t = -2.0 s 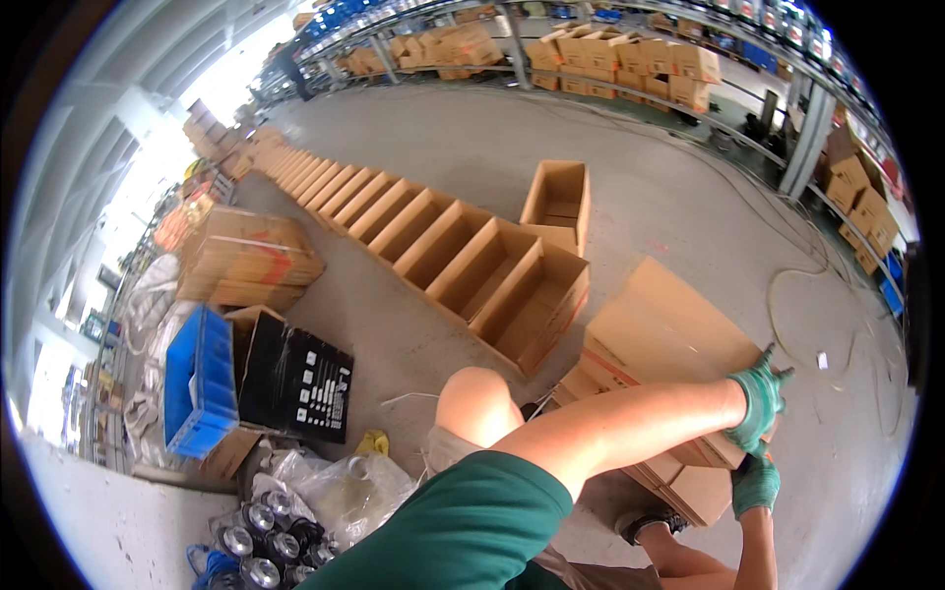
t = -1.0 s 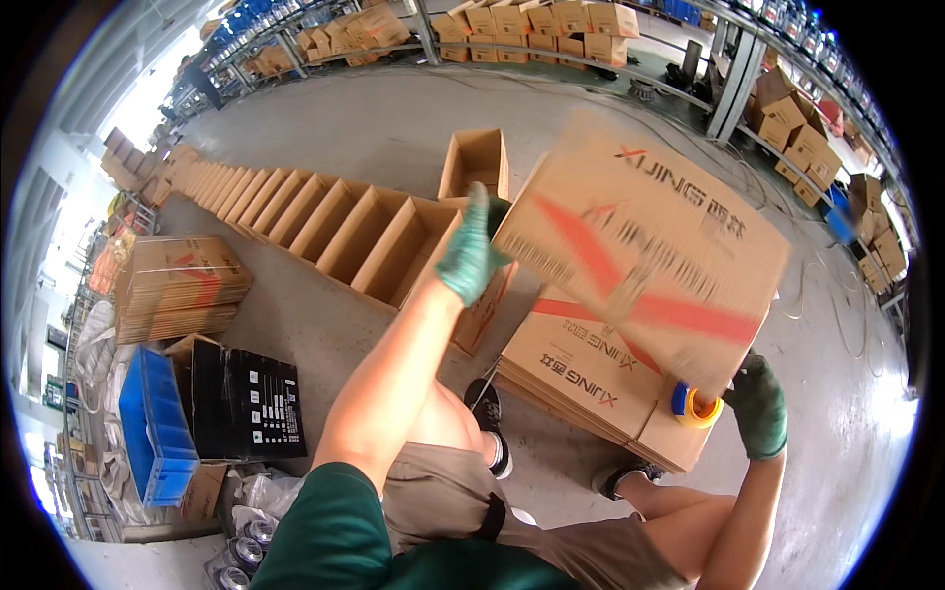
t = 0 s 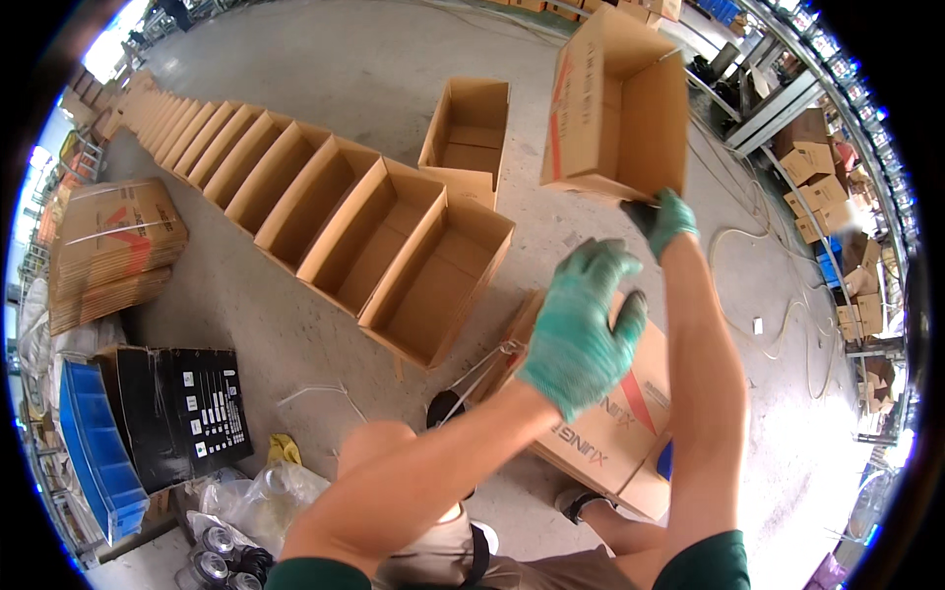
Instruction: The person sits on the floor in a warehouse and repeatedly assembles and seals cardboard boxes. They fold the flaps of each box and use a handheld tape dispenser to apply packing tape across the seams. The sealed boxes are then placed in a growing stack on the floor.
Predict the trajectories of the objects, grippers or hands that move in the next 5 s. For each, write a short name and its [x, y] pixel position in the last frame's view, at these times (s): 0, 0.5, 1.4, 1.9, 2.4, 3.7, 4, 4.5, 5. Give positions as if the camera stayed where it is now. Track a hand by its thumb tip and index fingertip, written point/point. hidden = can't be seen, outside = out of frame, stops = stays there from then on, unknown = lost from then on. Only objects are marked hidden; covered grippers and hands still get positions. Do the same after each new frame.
brown XIJING cardboard box: [617, 111] [513, 162] [495, 142] stops
brown XIJING cardboard box: [608, 413] [608, 413] [608, 413] [608, 413] [636, 411] [731, 447] [732, 457] [713, 449] [696, 462]
blue and orange tape dispenser: [666, 460] [666, 460] [666, 460] [666, 460] [692, 444] [748, 579] stops
open brown cardboard box: [467, 136] [449, 122] [435, 108] stops
left hand: [638, 297]/[635, 265] [638, 317]/[634, 266] [611, 314]/[605, 266] [533, 296]/[540, 285] [568, 318]/[560, 300] [524, 298]/[547, 238] [605, 378]/[618, 291] [594, 317]/[583, 263] [597, 326]/[614, 291]
right hand: [666, 189]/[654, 191] [527, 214]/[543, 212] [496, 189]/[497, 175] [696, 397]/[711, 369] [661, 457]/[666, 435] [750, 463]/[762, 455] [704, 441]/[707, 419] [772, 423]/[779, 399] [722, 433]/[728, 414]

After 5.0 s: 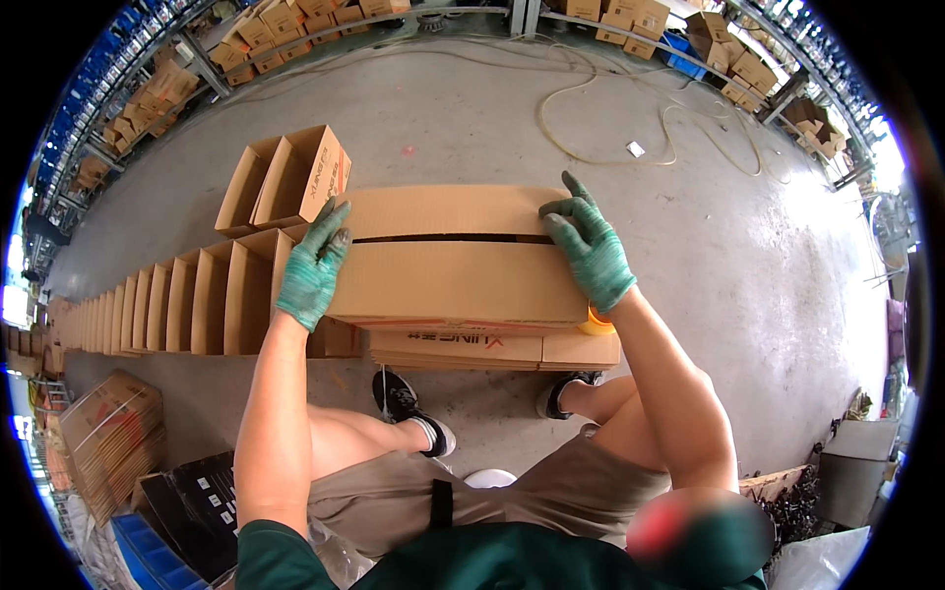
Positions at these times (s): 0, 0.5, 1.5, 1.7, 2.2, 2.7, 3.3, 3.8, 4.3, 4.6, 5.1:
brown XIJING cardboard box: [455, 257] [463, 262] [460, 268] [443, 272] [386, 285] [386, 285] [386, 285] [386, 285] [440, 270] [469, 263] [463, 257]
blue and orange tape dispenser: [596, 320] [596, 320] [522, 205] [491, 232] [516, 236] [518, 236] [487, 239] [485, 240] [673, 247] [654, 257] [618, 267]
left hand: [351, 236]/[352, 207] [346, 243]/[357, 220] [344, 242]/[357, 220] [346, 242]/[355, 221] [437, 211]/[476, 241] [443, 216]/[480, 231] [302, 244]/[319, 251] [350, 246]/[330, 224] [403, 303]/[396, 217] [401, 311]/[402, 233] [596, 298]/[600, 256]
right hand: [552, 231]/[546, 213] [552, 232]/[553, 200] [585, 165]/[560, 157] [532, 201]/[525, 196] [569, 205]/[572, 219] [567, 211]/[575, 224] [516, 230]/[538, 226] [507, 230]/[528, 224] [686, 245]/[691, 238] [666, 260]/[673, 244] [624, 293]/[616, 256]

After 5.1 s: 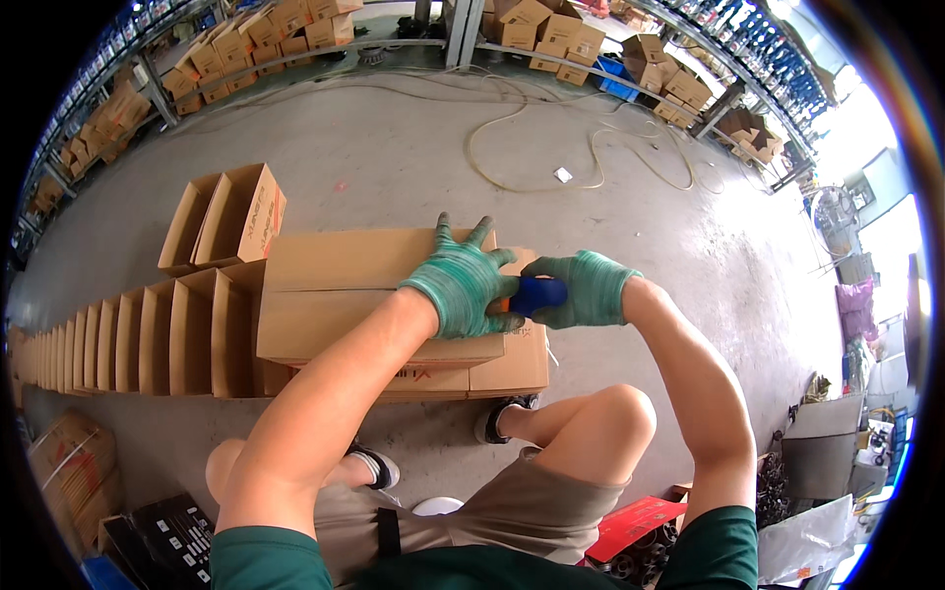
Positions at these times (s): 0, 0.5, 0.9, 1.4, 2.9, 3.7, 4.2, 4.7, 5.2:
brown XIJING cardboard box: [241, 215] [241, 215] [241, 215] [241, 215] [230, 216] [203, 215] stops
brown XIJING cardboard box: [381, 295] [384, 298] [379, 293] [381, 297] [284, 211] [251, 211] stops
brown XIJING cardboard box: [450, 376] [450, 376] [450, 376] [450, 376] [450, 376] [450, 376] [450, 376] [415, 320] [353, 267]
blue and orange tape dispenser: [534, 294] [539, 322] [513, 300] [500, 305] [500, 305] [500, 305] [506, 306] [510, 305] [529, 288]
left hand: [514, 326]/[518, 284] [512, 324]/[495, 303] [472, 283]/[475, 253] [291, 272]/[279, 267] [324, 271]/[304, 241] [289, 274]/[287, 256] [313, 332]/[316, 326] [310, 327]/[310, 326] [245, 289]/[249, 268]
right hand: [541, 318]/[533, 283] [524, 362]/[512, 339] [495, 299]/[499, 293] [481, 317]/[480, 301] [321, 249]/[326, 246] [349, 226]/[350, 211] [504, 343]/[499, 317] [488, 336]/[497, 333] [510, 321]/[511, 309]

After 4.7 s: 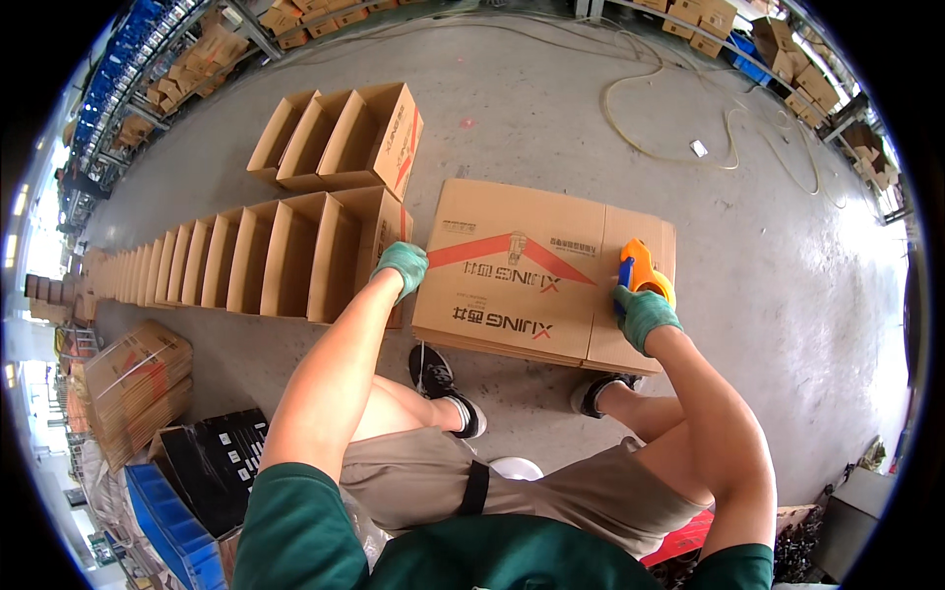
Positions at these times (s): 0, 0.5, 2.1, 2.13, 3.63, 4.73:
brown XIJING cardboard box: [543, 273] [487, 207] [516, 213] [516, 214] [513, 245] [484, 247]
blue and orange tape dispenser: [642, 277] [665, 264] [653, 312] [653, 312] [665, 232] [593, 219]
left hand: [426, 261]/[426, 260] [360, 214]/[366, 194] [402, 203]/[391, 192] [408, 200]/[391, 187] [398, 213]/[402, 183] [512, 195]/[530, 217]
right hand: [614, 304]/[622, 304] [639, 294]/[642, 281] [635, 211]/[620, 188] [647, 194]/[637, 173] [668, 233]/[659, 219] [625, 204]/[630, 216]

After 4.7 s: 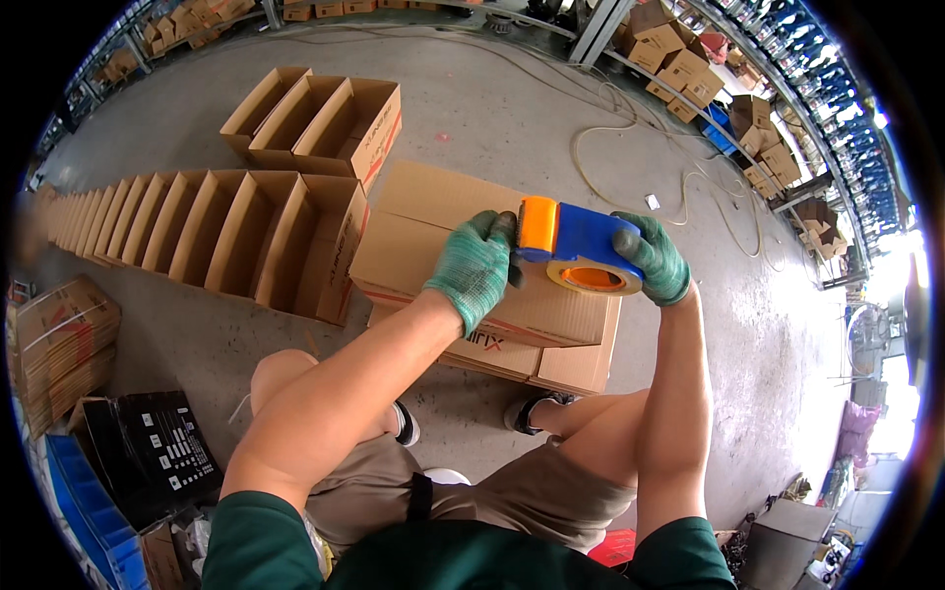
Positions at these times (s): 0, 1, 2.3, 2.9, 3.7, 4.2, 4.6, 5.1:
brown XIJING cardboard box: [472, 254] [483, 257] [506, 247] [518, 250] [498, 251] [517, 217] [486, 190] [508, 146]
blue and orange tape dispenser: [579, 246] [564, 241] [609, 307] [608, 337] stops
left hand: [512, 211]/[519, 234] [436, 245]/[438, 169] [607, 319]/[615, 288] [608, 315]/[593, 294] [419, 215]/[383, 190] [400, 225]/[392, 156] [354, 155]/[381, 132] [403, 163]/[377, 138]
right hand: [614, 238]/[608, 249] [578, 231]/[586, 238] [629, 332]/[629, 303] [604, 368]/[601, 343] [586, 291]/[576, 287] [695, 258]/[656, 234] [622, 277]/[627, 234] [605, 206]/[598, 195]

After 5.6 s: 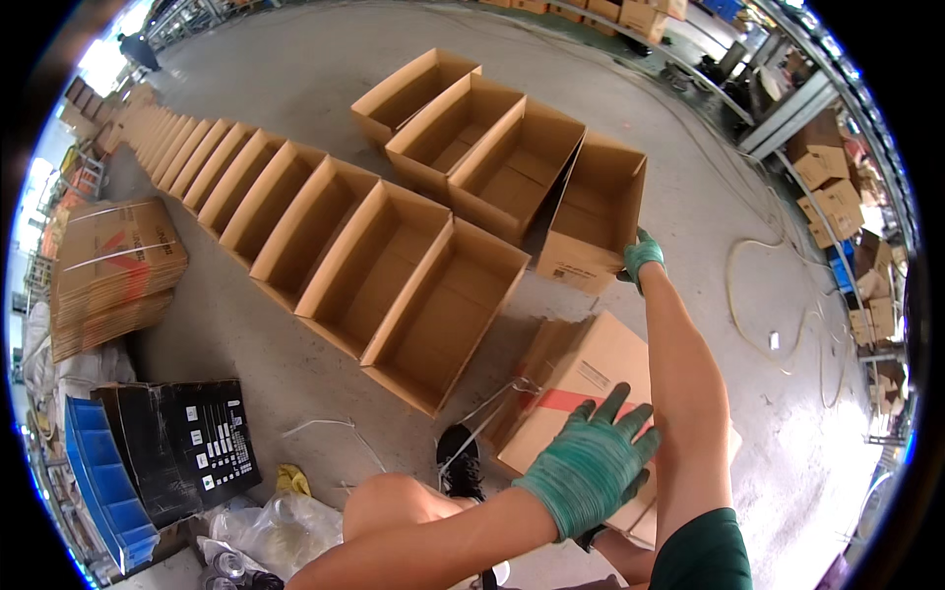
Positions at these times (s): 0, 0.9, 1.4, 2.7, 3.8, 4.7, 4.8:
brown XIJING cardboard box: [596, 211] [503, 148] stops
flattened XIJING cardboard box: [598, 398] [598, 398] [598, 398] [598, 398] [598, 398] [706, 334] [716, 331]
blue and orange tape dispenser: [688, 488] [688, 488] [695, 459] [762, 462] [778, 336] [715, 376] [714, 376]
left hand: [638, 470]/[647, 425] [575, 402]/[570, 389] [531, 365]/[532, 351] [275, 503]/[281, 474] [571, 512]/[563, 513] [618, 268]/[615, 261] [636, 266]/[635, 258]
right hand: [628, 243]/[633, 224] [674, 327]/[673, 308] [671, 496]/[678, 468] [742, 503]/[755, 483] [781, 374]/[783, 358] [706, 375]/[701, 379] [705, 376]/[703, 378]

